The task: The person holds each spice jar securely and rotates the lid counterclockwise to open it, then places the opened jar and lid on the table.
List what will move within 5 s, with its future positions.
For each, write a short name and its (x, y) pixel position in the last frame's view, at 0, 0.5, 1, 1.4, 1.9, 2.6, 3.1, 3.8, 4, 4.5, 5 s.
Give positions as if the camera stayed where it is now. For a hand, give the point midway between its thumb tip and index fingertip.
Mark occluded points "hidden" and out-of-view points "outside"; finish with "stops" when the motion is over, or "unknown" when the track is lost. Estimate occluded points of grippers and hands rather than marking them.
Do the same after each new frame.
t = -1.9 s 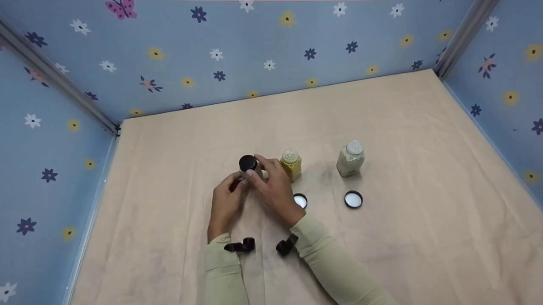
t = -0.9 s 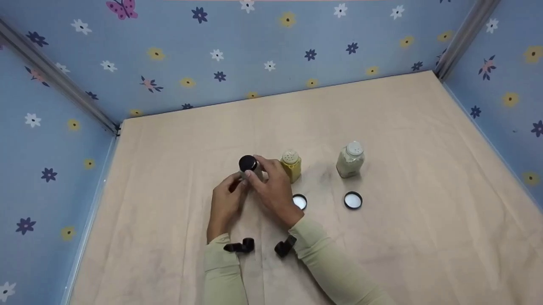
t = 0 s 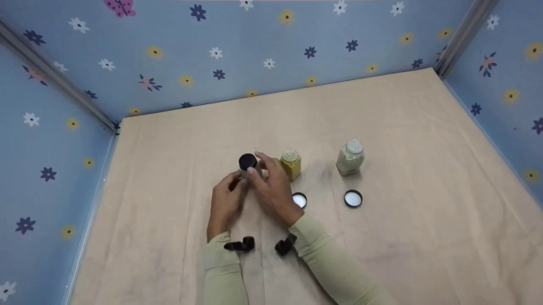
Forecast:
black jar lid: (248, 162) (247, 162) (247, 161) (248, 160) (252, 159) (254, 164) (255, 171) (259, 177) (259, 181) (259, 186) (258, 190)
right hand: (247, 157) (248, 159) (246, 158) (246, 156) (249, 156) (252, 161) (251, 167) (254, 174) (254, 178) (253, 181) (253, 186)

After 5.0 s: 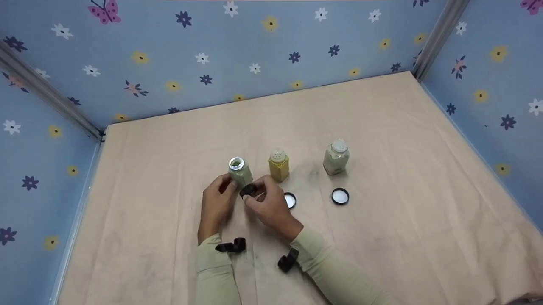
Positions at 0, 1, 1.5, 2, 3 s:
black jar lid: (248, 191) (249, 197) (248, 201) (247, 204) (245, 211)
right hand: (243, 187) (241, 195) (239, 196) (238, 198) (237, 205)

